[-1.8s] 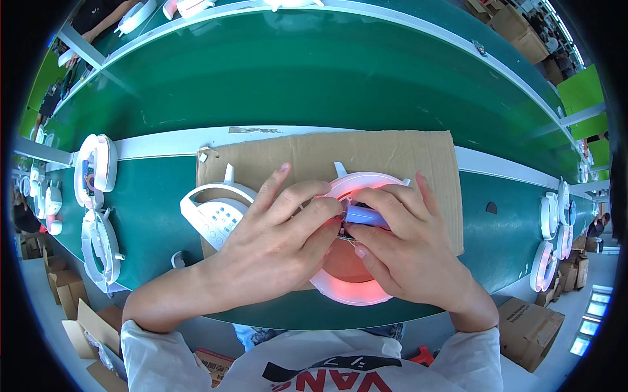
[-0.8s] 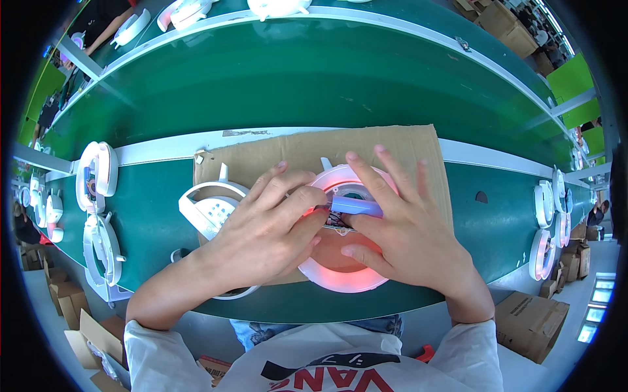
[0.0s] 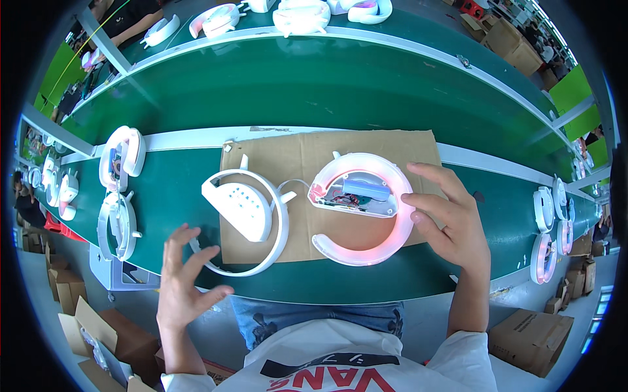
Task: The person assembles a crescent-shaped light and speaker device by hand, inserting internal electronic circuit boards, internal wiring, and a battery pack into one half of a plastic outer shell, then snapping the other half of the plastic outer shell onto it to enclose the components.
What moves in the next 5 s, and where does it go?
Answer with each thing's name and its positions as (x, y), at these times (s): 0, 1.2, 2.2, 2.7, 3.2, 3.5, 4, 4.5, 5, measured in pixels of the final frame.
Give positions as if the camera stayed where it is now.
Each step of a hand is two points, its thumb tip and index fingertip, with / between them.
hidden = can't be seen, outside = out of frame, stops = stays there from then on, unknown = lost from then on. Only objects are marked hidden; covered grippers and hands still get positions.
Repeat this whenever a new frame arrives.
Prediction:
pink glowing crescent shell half with battery: (361, 206) (359, 221) (359, 221) (363, 213) (367, 212) stops
white crescent shell half with clock display: (245, 218) (357, 132) (414, 149) (402, 179) (397, 182) (427, 169) (422, 168) (408, 204) (410, 202)
left hand: (232, 284)/(214, 251) (282, 221)/(277, 198) (319, 190)/(319, 181) (326, 207)/(333, 190) (325, 197)/(332, 187) (330, 204)/(331, 197) (326, 189)/(329, 183) (334, 207)/(349, 186) (336, 210)/(352, 192)
right hand: (414, 215)/(409, 199) (417, 210)/(413, 193) (447, 218)/(453, 204) (438, 242)/(441, 227) (436, 240)/(437, 224) (439, 235)/(446, 215) (445, 232)/(451, 209) (439, 260)/(442, 248) (439, 263)/(439, 250)

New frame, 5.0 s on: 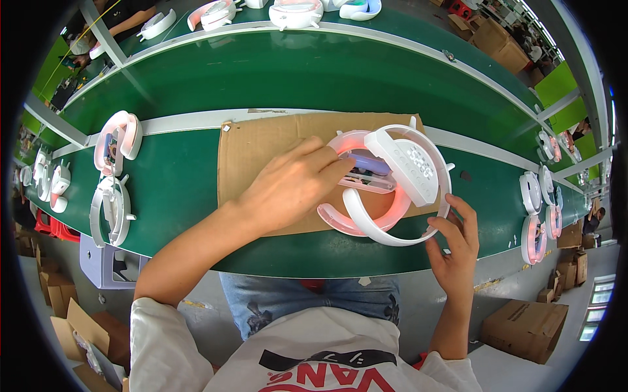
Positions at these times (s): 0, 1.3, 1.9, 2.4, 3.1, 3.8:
white crescent shell half with clock display: (400, 180) (389, 162) (393, 173) (393, 176) stops
left hand: (330, 184)/(346, 165) (328, 181)/(326, 171) (330, 178)/(338, 166) (326, 171)/(334, 161) (323, 181)/(342, 166) (329, 172)/(339, 163)
right hand: (432, 235)/(432, 220) (424, 199)/(428, 185) (429, 208)/(432, 198) (428, 213)/(432, 202) (434, 211)/(435, 203) (433, 210)/(436, 200)

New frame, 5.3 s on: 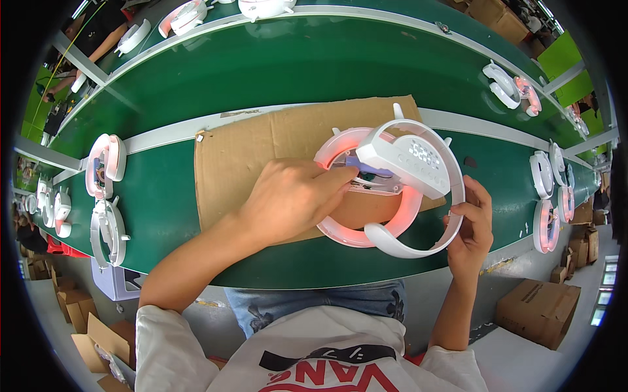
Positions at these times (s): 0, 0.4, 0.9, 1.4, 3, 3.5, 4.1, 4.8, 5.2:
pink glowing crescent shell half with battery: (368, 185) (369, 186) (370, 193) (374, 192) (327, 178) (327, 176) (332, 184) (323, 188) (327, 186)
white crescent shell half with clock display: (412, 179) (421, 187) (390, 181) (383, 177) (330, 159) (329, 161) (329, 167) (318, 170) (321, 168)
white crescent shell half with clock display: (501, 85) (501, 85) (501, 85) (501, 85) (501, 85) (407, 53) (451, 134) stops
pink glowing crescent shell half with battery: (527, 96) (527, 96) (527, 96) (527, 96) (479, 67) (470, 76) (510, 162) (502, 171) (502, 171)
left hand: (338, 187)/(348, 174) (324, 185)/(333, 169) (328, 190)/(324, 186) (330, 188)/(343, 177) (292, 168)/(288, 134) (295, 173)/(288, 138) (289, 187)/(277, 149) (298, 189)/(287, 154) (305, 187)/(287, 159)
right hand: (449, 216)/(453, 207) (455, 220)/(462, 211) (442, 204)/(444, 196) (438, 202)/(434, 193) (483, 97)/(481, 73) (440, 86)/(432, 72) (483, 175)/(482, 158) (342, 216)/(338, 185) (348, 211)/(350, 179)

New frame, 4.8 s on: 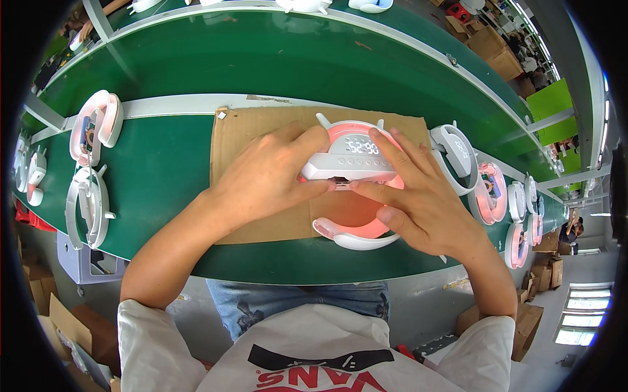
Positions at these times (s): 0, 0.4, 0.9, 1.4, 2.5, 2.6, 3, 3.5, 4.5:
pink glowing crescent shell half with battery: (355, 186) (358, 185) (367, 191) (369, 192) (363, 187) (363, 189) (366, 201) (366, 199) (369, 205)
white crescent shell half with clock display: (353, 169) (355, 168) (367, 176) (369, 177) (393, 162) (377, 165) (366, 185) (363, 184) (367, 191)
left hand: (325, 184)/(322, 149) (334, 184)/(324, 153) (336, 195)/(335, 162) (341, 193)/(332, 157) (351, 175)/(332, 117) (350, 175)/(337, 125) (332, 201)/(324, 122) (326, 197)/(339, 139) (330, 203)/(340, 169)
right hand: (379, 214)/(366, 186) (379, 210)/(375, 182) (408, 177)/(413, 153) (416, 157)/(409, 134) (418, 162)/(407, 140) (420, 159)/(407, 138) (417, 166)/(410, 144) (414, 170)/(412, 154) (411, 161)/(411, 167)

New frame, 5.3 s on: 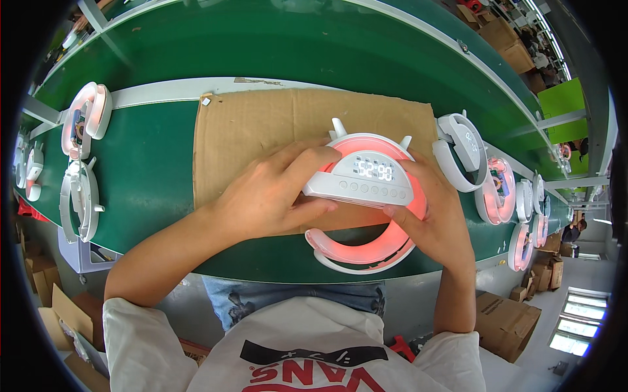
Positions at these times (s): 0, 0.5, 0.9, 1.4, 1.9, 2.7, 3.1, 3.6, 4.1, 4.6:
pink glowing crescent shell half with battery: (365, 208) (360, 212) (363, 212) (355, 214) (343, 218) (340, 216) (359, 192) (359, 189) (357, 192) (354, 203)
white crescent shell half with clock display: (363, 191) (364, 194) (367, 195) (364, 198) (361, 203) (355, 200) (347, 172) (346, 167) (351, 175) (349, 187)
left hand: (330, 203)/(335, 161) (329, 193)/(339, 139) (329, 197)/(343, 138) (324, 181)/(338, 132) (320, 169)/(336, 132) (319, 183)/(335, 140) (304, 197)/(325, 145) (303, 190)/(309, 137) (308, 197)/(317, 138) (316, 206)/(310, 134)
right hand: (387, 209)/(399, 162) (412, 205)/(411, 184) (424, 205)/(428, 186) (413, 223)/(419, 200) (404, 236)/(414, 216) (398, 183)/(393, 173) (354, 118)/(348, 103) (400, 134)/(385, 115) (398, 138)/(392, 126) (401, 149)/(399, 145)

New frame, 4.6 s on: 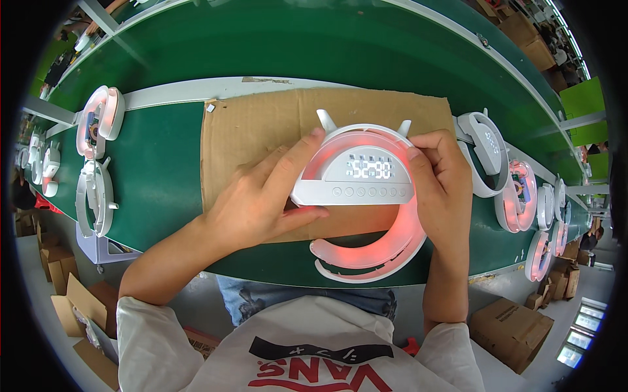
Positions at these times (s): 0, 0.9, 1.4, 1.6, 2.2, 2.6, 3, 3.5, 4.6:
pink glowing crescent shell half with battery: (363, 208) (368, 219) (364, 222) (361, 226) (359, 231) (361, 238) (361, 243) (352, 250) (346, 278)
white crescent shell half with clock display: (358, 191) (367, 201) (367, 206) (369, 210) (368, 215) (372, 220) (372, 226) (368, 234) (388, 243)
left hand: (324, 209)/(316, 136) (326, 201)/(331, 147) (334, 215)/(334, 141) (333, 211)/(338, 144) (330, 213)/(346, 153) (331, 216)/(347, 159) (334, 216)/(344, 169) (324, 205)/(346, 177) (375, 263)/(374, 169)
right hand: (415, 151)/(412, 146) (431, 166)/(435, 154) (427, 171)/(425, 158) (427, 179)/(425, 169) (425, 186)/(424, 179) (431, 200)/(432, 188) (414, 219)/(430, 204) (396, 233)/(411, 188) (399, 266)/(403, 193)

